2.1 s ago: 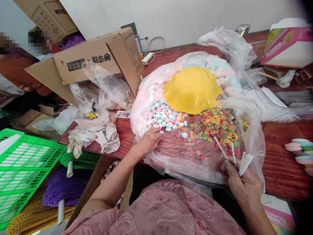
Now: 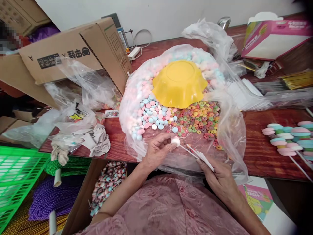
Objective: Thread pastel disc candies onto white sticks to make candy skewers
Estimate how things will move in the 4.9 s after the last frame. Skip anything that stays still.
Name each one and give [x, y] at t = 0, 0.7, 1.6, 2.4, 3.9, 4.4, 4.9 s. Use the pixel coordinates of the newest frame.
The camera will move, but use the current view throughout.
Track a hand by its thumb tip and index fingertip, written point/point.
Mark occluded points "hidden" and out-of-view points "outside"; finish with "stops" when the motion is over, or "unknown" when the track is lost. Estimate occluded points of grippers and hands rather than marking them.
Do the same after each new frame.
bundle of white sticks: [205, 161] [199, 163] [194, 171] [214, 159] hidden [234, 156] [233, 158]
white skewer stick: [188, 151] [190, 153] [186, 157] [196, 150] hidden [212, 147] [211, 148]
pink and white disc candy: [176, 141] [176, 144] [174, 144] [190, 142] hidden [210, 143] [209, 144]
left hand: [178, 147]/[176, 138] [180, 147]/[179, 141] [175, 147]/[180, 145] [185, 150]/[191, 140] [167, 123]/[171, 123] [166, 131]/[170, 135] [170, 135]/[174, 135]
right hand: [201, 163]/[193, 161] [210, 169]/[196, 163] [206, 172]/[193, 170] [201, 161]/[199, 167] unknown

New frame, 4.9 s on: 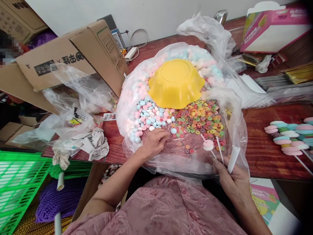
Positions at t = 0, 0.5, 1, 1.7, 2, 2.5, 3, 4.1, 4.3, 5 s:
bundle of white sticks: [233, 159] [206, 169] [196, 168] [205, 167] [202, 165] [200, 165] [215, 162] [204, 164] [202, 162] [200, 164]
white skewer stick: [210, 149] [189, 156] [188, 158] [186, 156] [186, 157] [188, 156] [198, 152] [188, 156] stops
pink and white disc candy: [208, 145] [185, 152] [183, 153] [181, 151] [182, 151] [184, 152] [195, 148] [184, 151] stops
blue and white disc candy: hidden hidden hidden hidden hidden hidden hidden [164, 134] [170, 139] [171, 138]
orange ring candy: hidden [169, 145] [176, 148] [178, 145] [177, 146] hidden hidden hidden hidden hidden
left hand: [167, 137]/[172, 137] [172, 148]/[170, 143] [173, 150]/[177, 148] [174, 144]/[168, 138] [177, 147]/[175, 144] [181, 150]/[177, 135] [151, 130]/[153, 133] [167, 137]/[165, 128] [174, 146]/[171, 134] [173, 140]/[170, 132]
right hand: [214, 162]/[211, 163] [198, 168]/[194, 172] [202, 171]/[194, 172] [191, 167]/[189, 174] [191, 167]/[188, 173] [193, 168]/[191, 172] [204, 166]/[199, 159] [194, 166]/[194, 174] [194, 165]/[188, 165] [198, 166]/[189, 163]

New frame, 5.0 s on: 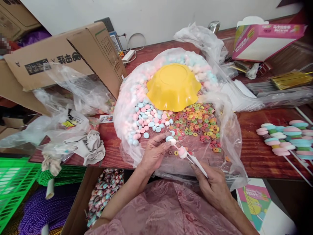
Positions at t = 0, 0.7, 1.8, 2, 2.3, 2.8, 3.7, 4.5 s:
bundle of white sticks: [199, 166] [199, 169] [246, 166] [243, 167] [238, 169] [234, 168] [224, 167] [215, 167]
white skewer stick: [187, 157] [186, 159] [221, 154] [219, 156] [217, 157] [214, 158] [208, 156] [200, 156]
pink and white disc candy: [182, 152] [182, 154] [217, 148] [216, 149] [213, 151] [210, 152] [204, 152] [196, 151]
blue and white disc candy: [171, 140] [173, 145] [162, 143] hidden hidden hidden hidden hidden
left hand: [173, 143]/[170, 134] [175, 150]/[175, 140] [162, 137]/[164, 136] [174, 133]/[173, 132] [177, 136]/[177, 137] [168, 135]/[169, 139] [173, 130]/[174, 132] [173, 131]/[175, 137]
right hand: [197, 168]/[188, 166] [196, 171]/[188, 171] [222, 168]/[218, 169] unknown

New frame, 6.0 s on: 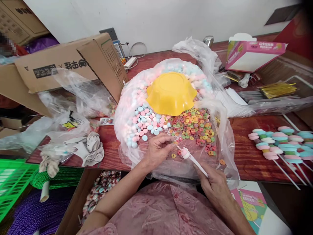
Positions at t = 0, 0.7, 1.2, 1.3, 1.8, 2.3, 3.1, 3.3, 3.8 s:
bundle of white sticks: [199, 166] [197, 169] [195, 170] [193, 170] [191, 173] [192, 171] [193, 168] [199, 166] [202, 166]
white skewer stick: [187, 156] [187, 158] [187, 160] [187, 160] [182, 163] [183, 162] [184, 162] [184, 161] [187, 162]
pink and white disc candy: [185, 153] [184, 155] [183, 157] [182, 156] [180, 158] [180, 157] [181, 156] [181, 155] [184, 155]
small ring candy: [175, 144] [176, 149] [176, 153] [176, 152] hidden hidden hidden hidden hidden
left hand: [177, 144]/[177, 140] [176, 149]/[175, 147] [174, 154]/[178, 157] [172, 154]/[180, 157] [176, 150]/[178, 147] unknown
right hand: [200, 170]/[192, 168] [199, 171]/[189, 169] [204, 177]/[192, 172] [204, 178]/[192, 173] [190, 171]/[187, 179] unknown

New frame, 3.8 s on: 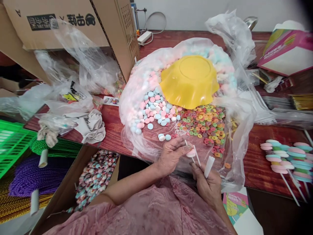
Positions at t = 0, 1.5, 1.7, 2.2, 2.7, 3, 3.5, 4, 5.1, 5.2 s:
bundle of white sticks: [209, 166] [199, 168] [196, 170] [192, 169] [194, 166] [197, 166] [204, 162] [254, 164] [203, 163] [202, 163]
white skewer stick: [193, 159] [190, 161] [189, 160] [186, 159] [187, 157] [188, 158] [197, 156] [236, 157] [197, 156] [196, 156]
pink and white disc candy: [191, 151] [188, 157] [186, 157] [184, 156] [184, 153] [185, 153] [194, 152] [237, 151] [195, 152] [194, 152]
blue and white disc candy: [161, 137] [174, 141] [174, 140] [177, 142] [175, 140] [178, 144] [188, 142] [235, 141] [189, 142] [188, 142]
small ring candy: hidden [183, 153] [182, 152] [180, 151] [180, 149] [181, 149] [191, 147] [236, 147] [191, 148] [191, 148]
left hand: [193, 149]/[191, 138] [178, 147]/[178, 138] [177, 145]/[178, 139] [174, 149]/[184, 148] [177, 146]/[174, 129] [180, 148]/[184, 138] [181, 147]/[187, 135] [202, 132]/[204, 130] [192, 141]/[190, 138] [190, 140]/[188, 136]
right hand: [192, 165]/[193, 176] [195, 169]/[186, 164] [195, 170]/[185, 165] [192, 169]/[182, 166] [191, 166]/[182, 160] [192, 166]/[184, 161] [200, 164]/[192, 159] [234, 159]/[227, 156] [201, 164]/[192, 164] [202, 165]/[192, 165]

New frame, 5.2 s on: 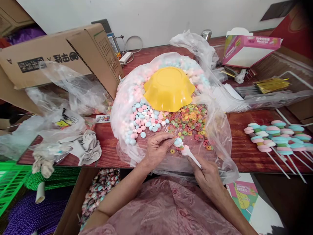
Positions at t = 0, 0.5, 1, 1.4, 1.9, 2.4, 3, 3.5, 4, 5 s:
bundle of white sticks: [194, 159] [218, 154] [219, 155] [232, 154] [229, 155] [201, 162] [196, 166] [197, 165] [195, 169] [205, 165]
white skewer stick: [188, 153] [207, 150] [207, 152] [213, 151] [213, 152] [191, 156] [190, 158] [189, 158] [185, 162] [195, 159]
pink and white disc candy: [185, 150] [205, 146] [205, 148] [212, 147] [210, 148] [189, 153] [187, 155] [186, 155] [181, 158] [191, 157]
blue and white disc candy: [179, 142] [198, 138] [198, 139] [207, 138] [205, 138] [181, 145] [179, 148] [178, 151] [174, 152] [186, 152]
small ring candy: [181, 148] [201, 142] [202, 144] [209, 143] [207, 144] [185, 150] [183, 151] [183, 154] [178, 156] hidden
orange ring candy: hidden hidden hidden hidden hidden [174, 140] [175, 145] [174, 149] [170, 149] [184, 148]
left hand: [175, 140]/[175, 137] [168, 141]/[170, 137] [169, 149]/[171, 150] [185, 133]/[188, 137] [187, 139]/[191, 138] [176, 143]/[172, 134] [173, 148]/[177, 143] [173, 149]/[173, 145] [170, 151]/[172, 148] [168, 147]/[172, 146]
right hand: [193, 161]/[186, 163] [208, 157]/[203, 154] [209, 158]/[204, 156] [212, 157]/[208, 156] [212, 157]/[207, 154] [197, 164]/[189, 162] [201, 169]/[188, 162] [196, 166]/[185, 159] [189, 170]/[180, 163] [195, 166]/[190, 161]

